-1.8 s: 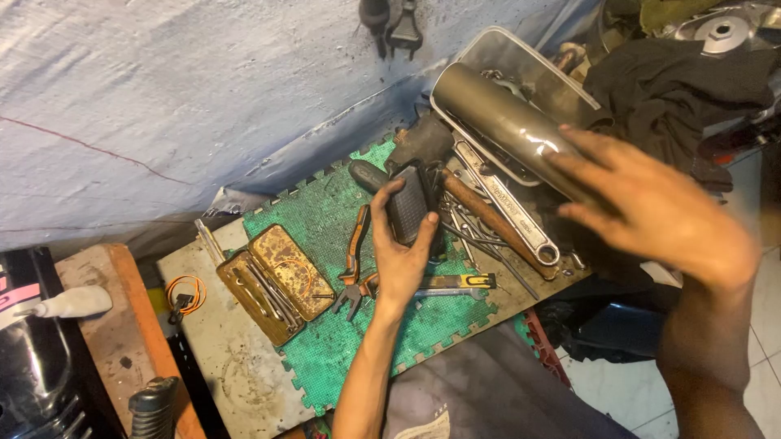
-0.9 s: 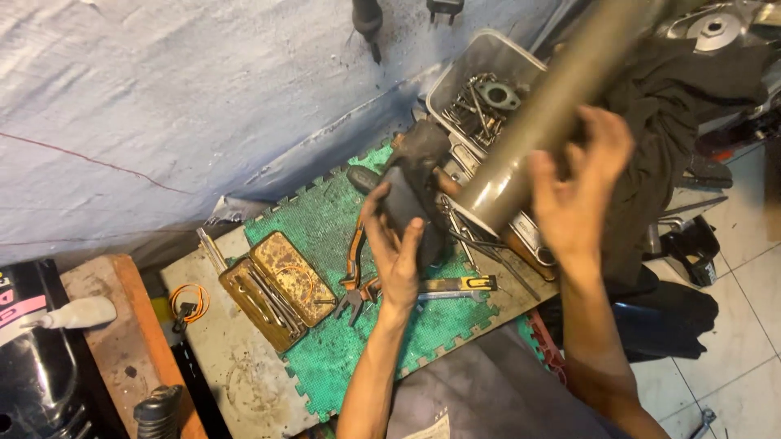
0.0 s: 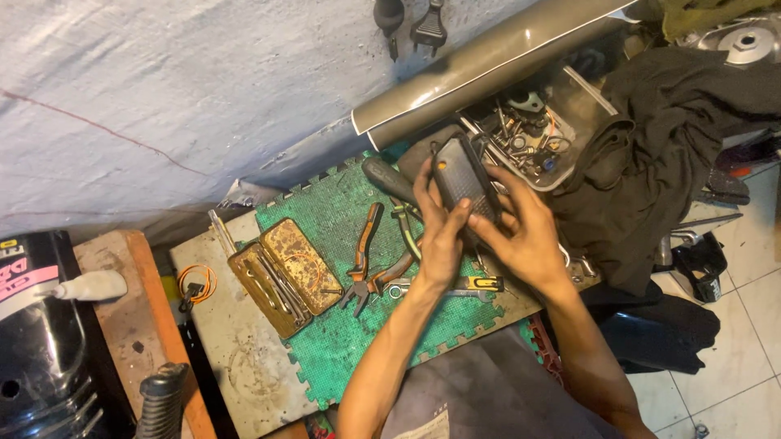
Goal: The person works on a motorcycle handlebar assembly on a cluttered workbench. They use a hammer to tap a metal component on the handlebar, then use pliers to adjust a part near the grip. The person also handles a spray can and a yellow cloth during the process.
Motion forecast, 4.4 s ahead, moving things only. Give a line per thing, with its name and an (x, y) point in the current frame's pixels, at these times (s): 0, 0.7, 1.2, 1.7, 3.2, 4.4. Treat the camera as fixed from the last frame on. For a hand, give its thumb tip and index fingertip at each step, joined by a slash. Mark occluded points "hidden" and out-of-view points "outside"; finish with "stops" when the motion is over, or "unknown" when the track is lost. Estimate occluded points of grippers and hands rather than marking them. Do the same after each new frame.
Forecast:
dark phone-shaped device: (461, 180) (490, 145) (463, 161) hidden hidden hidden
left hand: (467, 203)/(427, 158) (362, 249)/(358, 241) (291, 286)/(291, 279) (208, 377)/(199, 364) outside outside
right hand: (471, 219)/(487, 167) (520, 138)/(523, 115) (408, 207)/(400, 197) (258, 323)/(233, 299) outside outside

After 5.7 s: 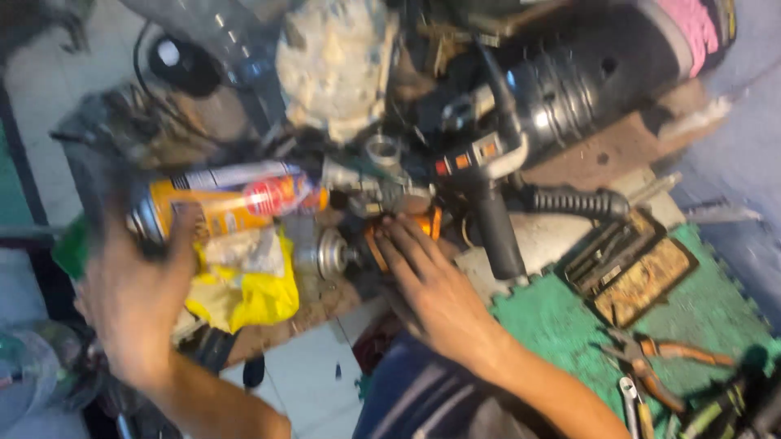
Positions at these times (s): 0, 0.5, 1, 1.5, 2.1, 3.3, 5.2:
orange spray can: (226, 205) (241, 186) stops
black throttle grip with switch housing: (484, 189) (484, 189) (494, 161) (481, 185) (338, 226) (361, 246) (361, 246)
left hand: (179, 197)/(85, 191) (393, 195)/(353, 155) (510, 180)/(466, 123) (488, 191)/(454, 129) (344, 231)/(319, 183) (555, 268)/(548, 234) (559, 178)/(528, 121)
right hand: (393, 301)/(380, 234) (488, 231)/(491, 202) (525, 158)/(561, 96) (530, 165)/(551, 88) (522, 157)/(547, 94) (532, 143)/(574, 84) outside

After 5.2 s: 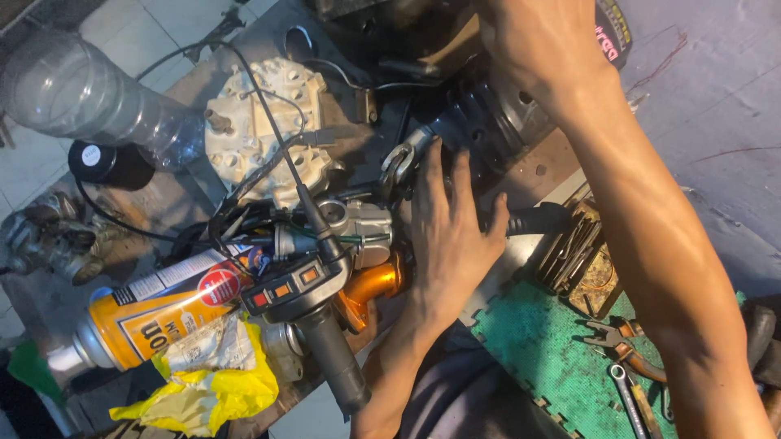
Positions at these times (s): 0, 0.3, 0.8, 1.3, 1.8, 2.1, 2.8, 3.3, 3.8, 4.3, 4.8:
black throttle grip with switch housing: (311, 311) (311, 311) (311, 311) (311, 311) (311, 311) (311, 311) (311, 311) (311, 311) (316, 294) (308, 298) (282, 252)
silver carburetor: (351, 232) (351, 232) (351, 232) (351, 232) (351, 232) (351, 232) (351, 232) (351, 232) (312, 234) (313, 230) hidden
left hand: (499, 203)/(460, 156) (512, 227)/(483, 184) (443, 211)/(412, 169) (463, 241)/(434, 209) (504, 354)/(488, 325) (330, 392)/(312, 360) (280, 169)/(231, 139) (260, 208)/(252, 166) (250, 206)/(248, 173) (262, 263)/(267, 212) (209, 219)/(175, 194)
right hand: (502, 27)/(490, 14) (480, 43)/(454, 19) (464, 203)/(451, 133) (465, 189)/(483, 109) (454, 222)/(407, 155) (419, 213)/(381, 165) (420, 225)/(376, 180) (357, 270)/(309, 220) (388, 263)/(349, 220) (395, 257)/(357, 205) (369, 205)/(348, 138)

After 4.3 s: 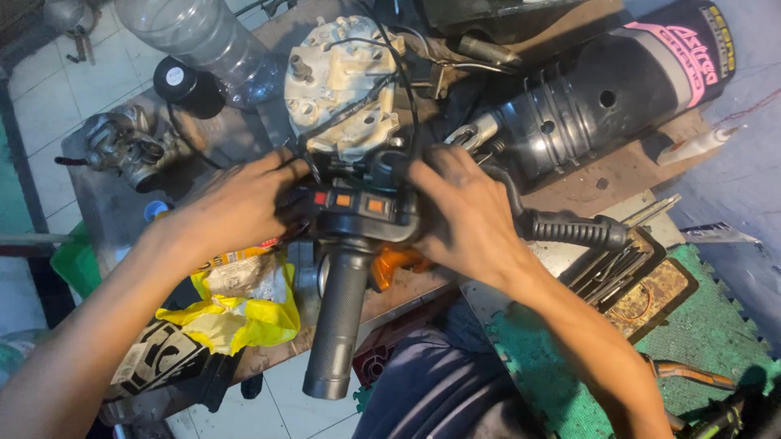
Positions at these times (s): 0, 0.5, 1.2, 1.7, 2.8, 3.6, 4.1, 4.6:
black throttle grip with switch housing: (351, 250) (349, 186) (348, 141) (358, 153) (431, 133) (461, 138) stops
silver carburetor: (378, 174) hidden hidden hidden (401, 53) (376, 115) stops
metal footrest bar with ribbed rubber pegs: (564, 228) (564, 228) (564, 228) (564, 228) (491, 197) (429, 187) (421, 186) (418, 196)
black fender with pink sticker: (613, 93) (613, 93) (613, 93) (613, 93) (613, 93) (660, 68) (682, 71) (638, 69)
left hand: (293, 217)/(306, 166) (256, 156)/(228, 123) (315, 164)/(335, 180) (331, 220)/(331, 199) (411, 196)/(414, 191) (412, 204)/(399, 194) (406, 212)/(394, 194) (404, 226)/(413, 205)
right hand: (432, 234)/(406, 171) (423, 171)/(419, 94) (420, 136)/(422, 38) (424, 132)/(410, 40) (471, 130)/(464, 46) (545, 207)/(487, 119) (542, 127)/(522, 81) (499, 128)/(486, 93)

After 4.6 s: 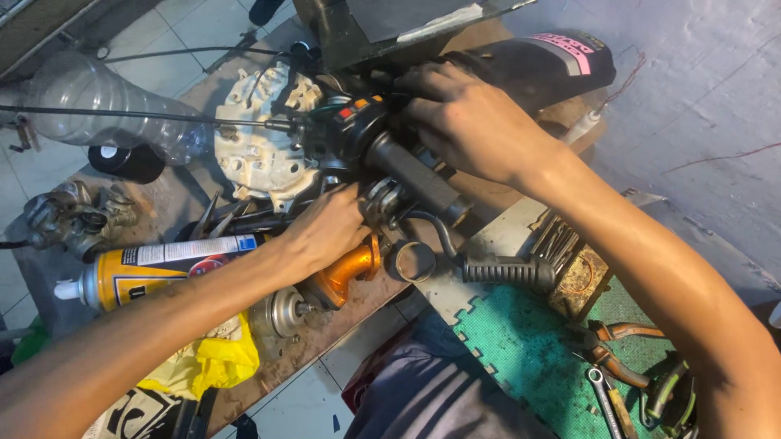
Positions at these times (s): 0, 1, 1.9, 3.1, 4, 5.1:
metal footrest bar with ribbed rubber pegs: (372, 204) (383, 211) (305, 200) (338, 186) (655, 213) (771, 349)
black fender with pink sticker: (519, 76) (504, 100) stops
left hand: (365, 233)/(370, 214) (359, 224)/(362, 219) (374, 216)/(367, 206) (424, 243)/(416, 243) (665, 283)/(655, 278) outside
right hand: (422, 134)/(407, 107) (430, 231)/(411, 207) (466, 266)/(420, 181) (451, 293)/(473, 215) (630, 329)/(710, 312) outside

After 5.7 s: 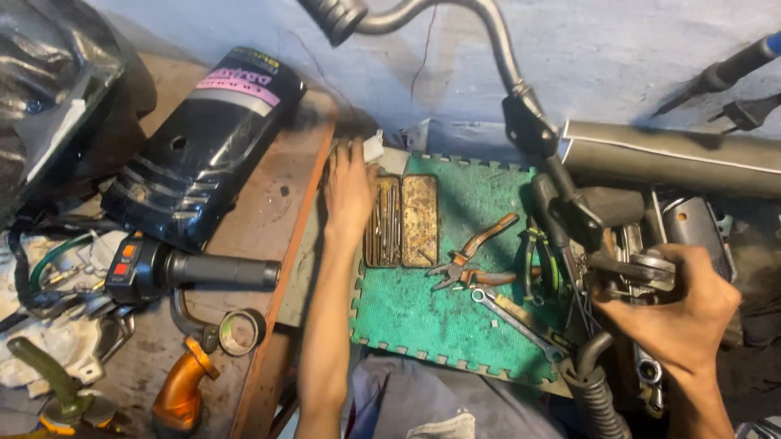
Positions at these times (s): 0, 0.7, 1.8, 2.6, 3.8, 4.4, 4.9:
metal footrest bar with ribbed rubber pegs: (561, 180) (542, 164) (467, 163) (446, 160) (494, 308) (553, 304) (542, 260)
small white glue bottle: (371, 148) (280, 170) (271, 148) (264, 151) stops
left hand: (369, 167)/(357, 137) (297, 172)/(281, 172) (276, 156)/(246, 150) (462, 193)/(477, 167) (461, 357)/(459, 353) (521, 344)/(515, 333) (441, 197)/(485, 234)
right hand: (604, 272)/(660, 253) (590, 267)/(645, 248) (496, 236)/(548, 211) (466, 264)/(514, 235) (597, 224)/(602, 190) outside/(731, 259) (773, 202)/(734, 230)

